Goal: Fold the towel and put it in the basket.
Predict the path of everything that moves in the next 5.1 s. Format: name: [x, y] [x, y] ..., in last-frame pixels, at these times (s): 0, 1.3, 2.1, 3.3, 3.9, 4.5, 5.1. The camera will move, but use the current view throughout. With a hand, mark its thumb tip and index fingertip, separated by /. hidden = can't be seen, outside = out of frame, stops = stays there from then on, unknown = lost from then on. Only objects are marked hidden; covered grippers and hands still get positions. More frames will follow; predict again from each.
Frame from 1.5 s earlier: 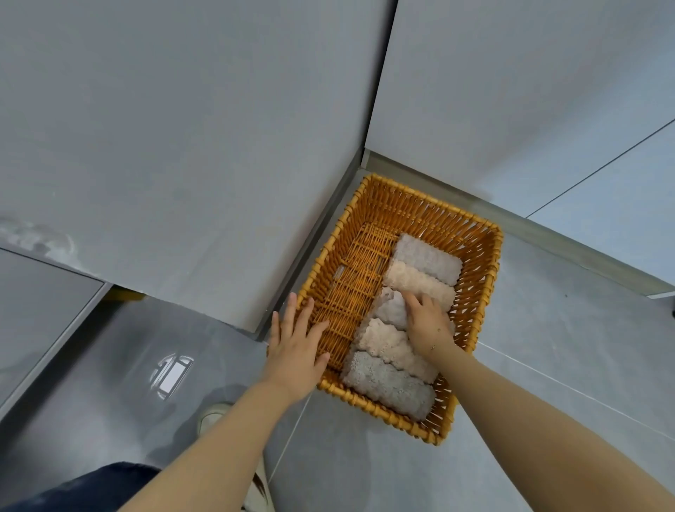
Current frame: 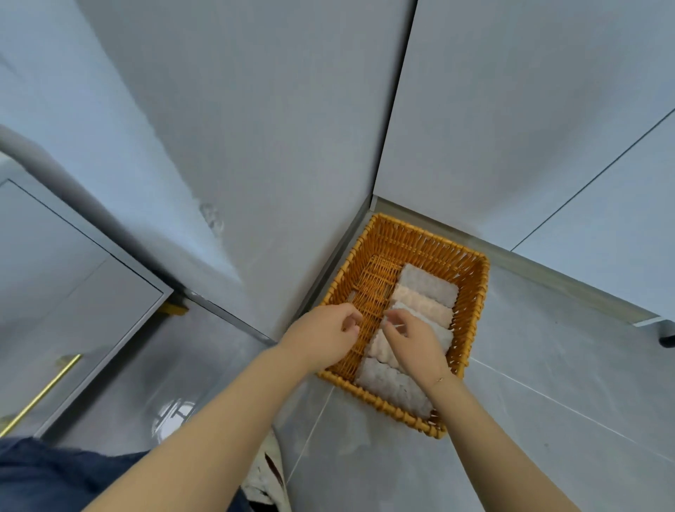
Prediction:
left hand: [358, 323]/[363, 314] outside outside unknown
right hand: [384, 319]/[382, 308] outside outside outside outside outside outside

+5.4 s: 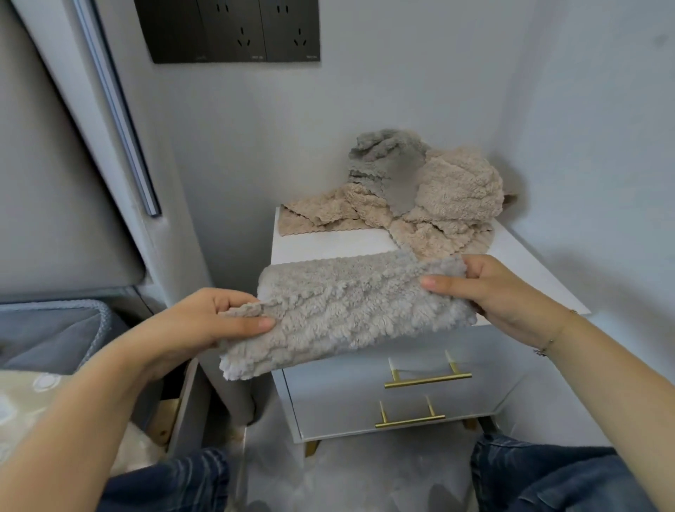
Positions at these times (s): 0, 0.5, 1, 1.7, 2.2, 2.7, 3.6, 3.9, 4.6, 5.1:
grey textured towel: [348, 308] [334, 291] [329, 292] [341, 263] [362, 258] [352, 253] [340, 268] [336, 271] [333, 273] [338, 287]
left hand: [274, 328]/[280, 329] [277, 265]/[269, 273] [275, 260]/[256, 283] [304, 204]/[301, 201] [355, 255]/[356, 247] [374, 311]/[364, 307] [324, 330]/[316, 335] [314, 310]/[307, 327] [310, 328]/[325, 327] [321, 341]/[330, 335]
right hand: [417, 291]/[429, 289] [392, 252]/[421, 261] [389, 254]/[403, 233] [377, 292]/[371, 294] [429, 262]/[409, 263] [409, 277]/[422, 285] [373, 332]/[374, 320] [374, 303]/[387, 317] [381, 316]/[359, 309] [381, 331]/[370, 321]

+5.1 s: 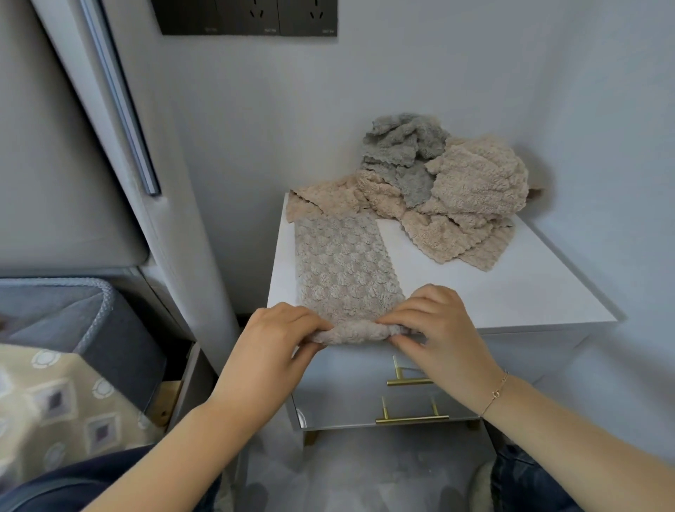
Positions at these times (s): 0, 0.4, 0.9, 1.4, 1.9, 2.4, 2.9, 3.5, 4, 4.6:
grey textured towel: [346, 283] [347, 280] [345, 279] [346, 285] [348, 291] [348, 291] [346, 293] [352, 294] [349, 298] [343, 298]
left hand: [324, 338]/[334, 332] [327, 314]/[322, 311] [319, 292]/[311, 291] [336, 365]/[347, 309] [328, 336]/[336, 318] [333, 314]/[327, 314] [331, 298]/[334, 326] [341, 306]/[334, 301] [325, 338]/[330, 310] [316, 299]/[309, 295]
right hand: [389, 332]/[378, 320] [386, 307]/[382, 301] [379, 293]/[388, 282] [383, 343]/[366, 304] [393, 329]/[382, 316] [386, 296]/[419, 320] [371, 315]/[357, 291] [384, 297]/[393, 309] [376, 340]/[369, 304] [378, 291]/[387, 302]

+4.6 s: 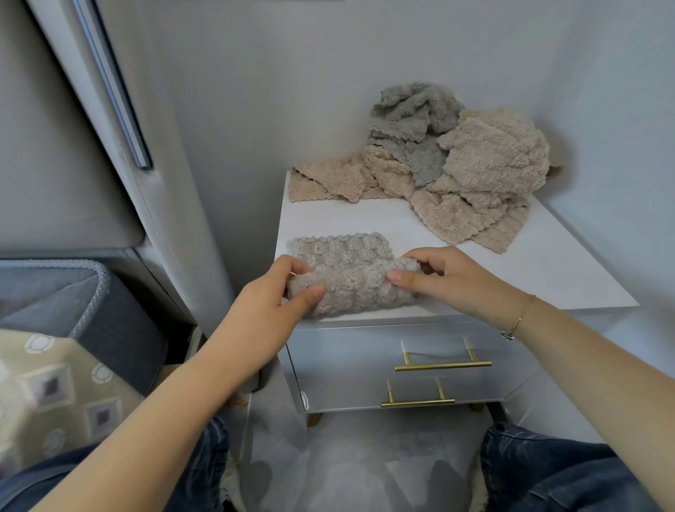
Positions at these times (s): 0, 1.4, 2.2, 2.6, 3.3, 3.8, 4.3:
grey textured towel: [350, 281] [367, 301] [359, 281] [356, 282] [437, 248] outside outside
left hand: [321, 282]/[313, 278] [349, 330]/[341, 290] [328, 255]/[307, 272] [355, 281]/[314, 297] [413, 244]/[402, 232] outside/[658, 351] outside
right hand: [387, 273]/[396, 285] [395, 325]/[387, 288] [380, 256]/[413, 277] [375, 251]/[408, 273] [476, 235]/[457, 220] outside outside

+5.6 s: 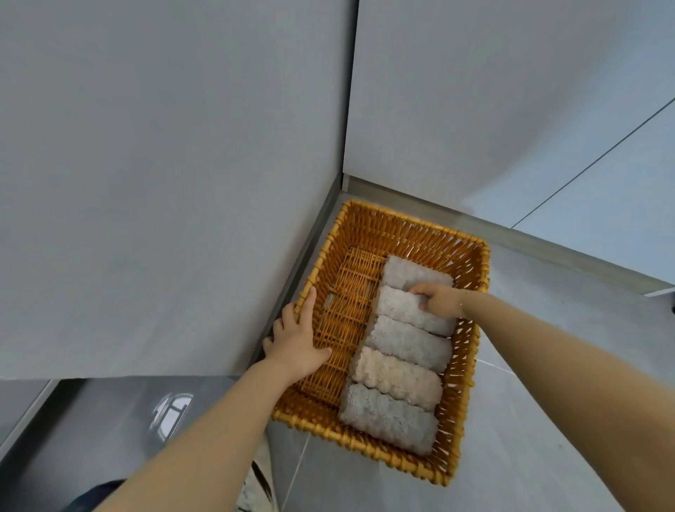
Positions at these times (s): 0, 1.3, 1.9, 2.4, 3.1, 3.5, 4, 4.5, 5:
grey textured towel: [411, 310] [392, 306] [422, 354] [422, 354] hidden hidden hidden hidden hidden
left hand: [335, 345]/[311, 284] [338, 340]/[330, 296] [299, 404]/[319, 384] unknown
right hand: [425, 304]/[408, 290] [391, 305]/[406, 284] [359, 364]/[329, 358] unknown

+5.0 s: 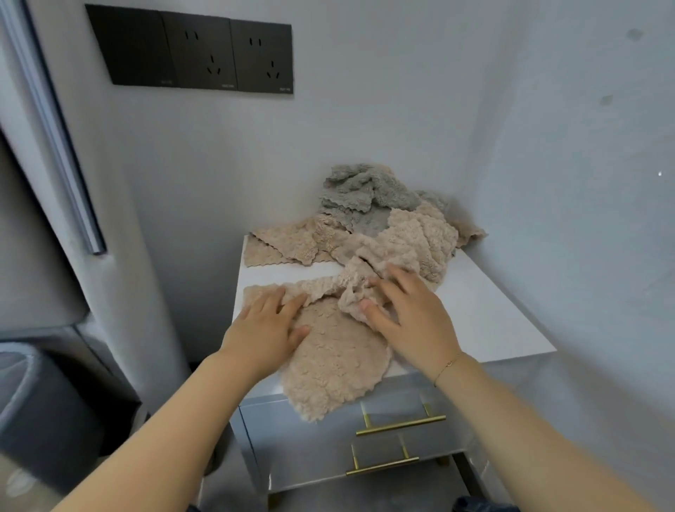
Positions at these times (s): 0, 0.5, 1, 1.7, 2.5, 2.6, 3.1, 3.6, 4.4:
beige textured towel: [327, 343] [310, 330] [301, 324] [329, 326] [333, 308] [329, 350] [325, 333] [314, 341] [317, 323]
crumpled beige towel: [399, 259] [432, 248] [435, 258] stops
left hand: [308, 321]/[304, 285] [261, 311]/[278, 276] [307, 440]/[297, 341] [222, 343]/[235, 353] [230, 318]/[250, 314] [221, 359]/[241, 360] [247, 303]/[249, 311] [232, 312]/[210, 334] [262, 261]/[250, 253]
right hand: [364, 300]/[370, 277] [432, 289]/[443, 278] [347, 335]/[316, 290] [402, 351]/[404, 342] [433, 319]/[425, 304] [432, 351]/[423, 341] [400, 297]/[421, 323] [388, 299]/[408, 318] [376, 335]/[366, 326]

